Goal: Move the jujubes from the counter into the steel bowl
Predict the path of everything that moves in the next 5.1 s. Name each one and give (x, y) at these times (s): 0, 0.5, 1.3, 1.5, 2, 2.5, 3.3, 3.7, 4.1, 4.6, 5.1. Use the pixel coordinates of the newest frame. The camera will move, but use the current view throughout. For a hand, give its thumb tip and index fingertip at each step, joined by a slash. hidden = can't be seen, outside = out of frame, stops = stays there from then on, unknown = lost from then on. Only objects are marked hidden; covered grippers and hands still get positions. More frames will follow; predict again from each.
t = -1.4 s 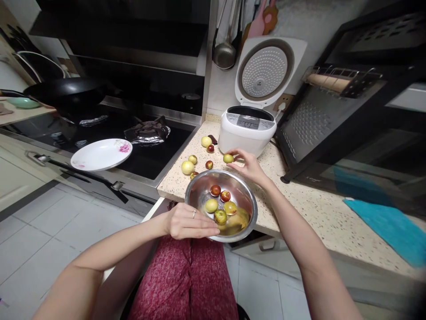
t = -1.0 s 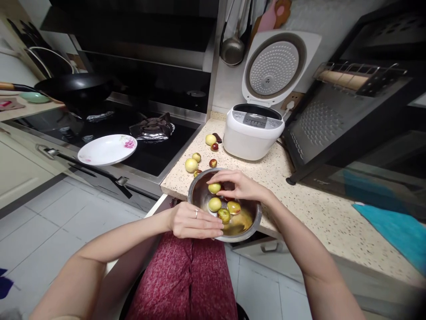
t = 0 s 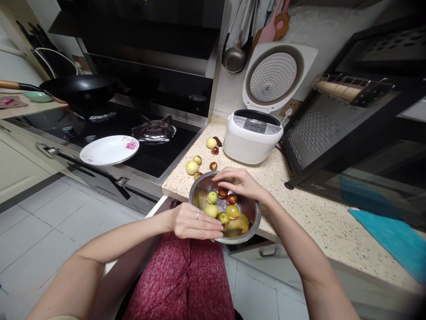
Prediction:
red and yellow mottled jujube: (214, 166) (214, 166) (219, 166) (228, 157) (224, 201) (220, 202) stops
dark red jujube: (215, 150) (215, 150) (215, 150) (215, 150) (215, 150) (215, 150) (215, 150) (215, 150) (215, 151) (222, 153) (212, 184)
left hand: (212, 238)/(220, 237) (211, 239)/(217, 238) (211, 239)/(216, 239) (211, 239)/(218, 237) (209, 237)/(217, 239) (210, 237)/(218, 237) (210, 241)/(219, 230) (212, 241)/(218, 230) (211, 242)/(217, 230) stops
right hand: (219, 185)/(212, 182) (226, 163)/(220, 159) (218, 170)/(215, 165) (227, 161)/(225, 154) (224, 208)/(218, 200) (220, 206)/(215, 202) (222, 161)/(217, 159) (218, 153)/(212, 154) (215, 156)/(210, 153) (223, 158)/(216, 154) (217, 190)/(208, 186)

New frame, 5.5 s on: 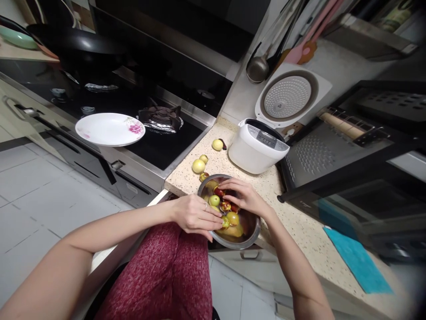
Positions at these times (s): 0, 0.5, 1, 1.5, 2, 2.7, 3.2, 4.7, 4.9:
steel bowl: (229, 212) (229, 211) (240, 211) (239, 209) (238, 209) (239, 208) (234, 201) (229, 197) (227, 195)
small green jujube: (214, 201) (213, 201) (222, 198) hidden hidden (224, 199) (221, 195) (214, 192) (211, 191)
red and yellow mottled jujube: (226, 206) (225, 205) hidden hidden hidden (236, 204) hidden hidden hidden
dark red jujube: (219, 192) (219, 193) hidden hidden hidden (230, 193) (227, 188) (221, 186) (217, 184)
green and brown mottled jujube: (204, 177) (204, 177) (204, 177) (202, 178) (200, 178) (234, 183) (237, 196) (224, 198) (222, 197)
reddish brown jujube: (228, 198) (229, 198) hidden hidden hidden hidden hidden (230, 184) (227, 183)
red jujube with yellow patch: (235, 207) (237, 206) hidden hidden hidden (248, 206) hidden (238, 192) (235, 190)
pale green jujube: hidden hidden hidden hidden hidden (224, 209) (221, 206) (215, 204) (213, 203)
green speckled jujube: hidden (226, 222) hidden hidden hidden (233, 218) (232, 212) (230, 210) (227, 209)
yellow-green jujube: (232, 218) (233, 217) hidden hidden hidden (243, 216) (240, 210) (235, 203) (232, 201)
left hand: (214, 241)/(221, 230) (217, 240)/(219, 231) (227, 227)/(237, 230) (221, 225)/(233, 232) (220, 223)/(231, 233) (216, 218)/(226, 222) (214, 215)/(222, 217) stops
right hand: (224, 197)/(217, 191) (224, 180)/(220, 179) (209, 174)/(207, 173) (204, 179)/(201, 175) (203, 180)/(198, 177) (237, 189)/(231, 181) (239, 201)/(231, 193) (226, 158)/(222, 150) (217, 152)/(214, 141)

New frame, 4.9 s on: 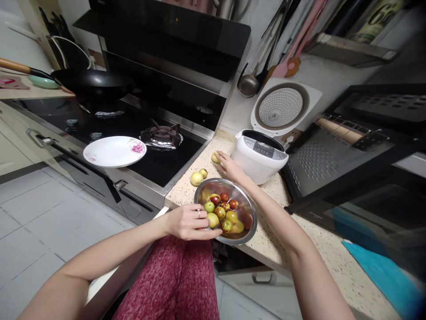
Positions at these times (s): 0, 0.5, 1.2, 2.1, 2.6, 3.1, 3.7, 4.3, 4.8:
large pale yellow jujube: (216, 157) (216, 157) (232, 168) (224, 202) (220, 199) stops
small yellow-green jujube: (203, 173) (203, 173) (203, 173) (203, 173) (203, 173) (203, 173) (225, 173) (238, 207) (233, 211)
right hand: (216, 165)/(212, 155) (218, 160)/(212, 152) (231, 177)/(229, 163) (228, 213)/(220, 197) (225, 175)/(218, 172) (205, 175)/(199, 170) (227, 178)/(223, 170) (243, 211)/(233, 206) (238, 213)/(231, 210)

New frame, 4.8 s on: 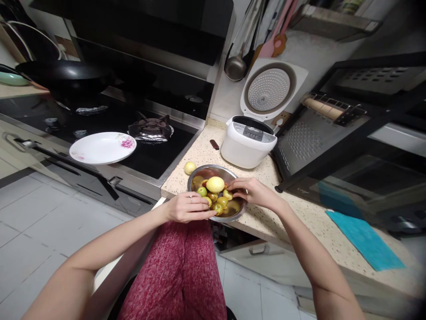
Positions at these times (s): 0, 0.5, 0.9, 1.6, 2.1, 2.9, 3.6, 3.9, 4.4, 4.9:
steel bowl: (217, 193) (218, 193) (217, 195) (217, 194) (215, 193) (215, 193) (216, 193) (216, 193) (219, 191) (221, 183)
large pale yellow jujube: (215, 184) (216, 184) (215, 184) (214, 185) (215, 184) (214, 184) (210, 183) (210, 184) (211, 181) (213, 172)
large pale yellow jujube: (190, 168) (190, 168) (189, 168) (213, 171) (228, 196) (228, 196) (225, 190) (224, 190) (226, 189) (227, 181)
green speckled jujube: (218, 209) (218, 208) (217, 208) (217, 208) (218, 208) (217, 208) (216, 207) (216, 208) (218, 204) (216, 194)
left hand: (206, 216)/(215, 214) (207, 215)/(214, 214) (208, 215)/(214, 215) (206, 215)/(215, 215) (206, 215)/(214, 215) (206, 215)/(216, 218) (206, 215)/(215, 214) (206, 215)/(215, 216) (204, 209)/(216, 210) (200, 193)/(211, 190)
right hand: (232, 195)/(225, 193) (210, 164)/(208, 165) (188, 171)/(188, 165) (213, 176)/(207, 165) (228, 203)/(222, 192) (230, 205)/(219, 191) (224, 195)/(218, 184) (226, 193)/(224, 179) (240, 162)/(238, 165) (237, 169)/(233, 168)

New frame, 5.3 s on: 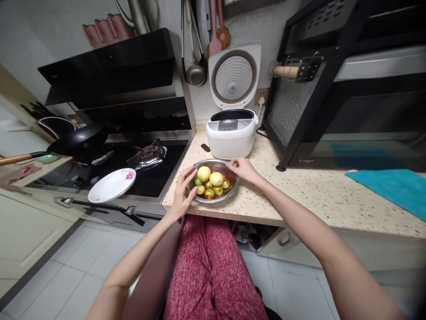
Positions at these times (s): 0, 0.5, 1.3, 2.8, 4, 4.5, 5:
steel bowl: (213, 182) (217, 173) (206, 166) (232, 167) (230, 203) (227, 208) (226, 207)
large pale yellow jujube: (204, 173) (206, 168) (199, 169) (189, 166) stops
large pale yellow jujube: (216, 179) (216, 173) hidden hidden (188, 182) stops
left hand: (198, 188)/(197, 171) (215, 190)/(205, 161) (209, 183)/(197, 161) (207, 185)/(199, 163) (207, 226)/(211, 212) (199, 245)/(203, 222) (201, 238)/(206, 215)
right hand: (226, 166)/(232, 170) (227, 153)/(235, 160) (212, 146)/(217, 148) (238, 143)/(248, 151) (231, 166)/(243, 172) (220, 169)/(211, 163) (218, 170)/(214, 166)

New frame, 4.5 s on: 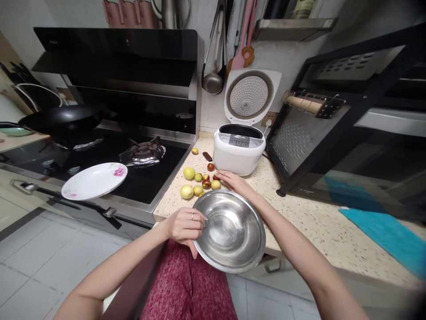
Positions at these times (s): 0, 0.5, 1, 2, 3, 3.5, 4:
red jujube with yellow patch: (216, 177) (219, 178) (222, 179) (217, 213) stops
yellow-green jujube: (216, 185) (216, 185) (216, 185) (216, 185) (216, 184) (223, 190) (225, 205)
left hand: (194, 274)/(199, 243) (197, 265)/(204, 235) (200, 267)/(202, 233) (199, 265)/(201, 233) stops
right hand: (223, 183)/(214, 175) (220, 184)/(216, 179) (223, 186)/(218, 177) (220, 184)/(217, 184) (216, 190)/(211, 181) (225, 196)/(216, 187) (227, 209)/(219, 206)

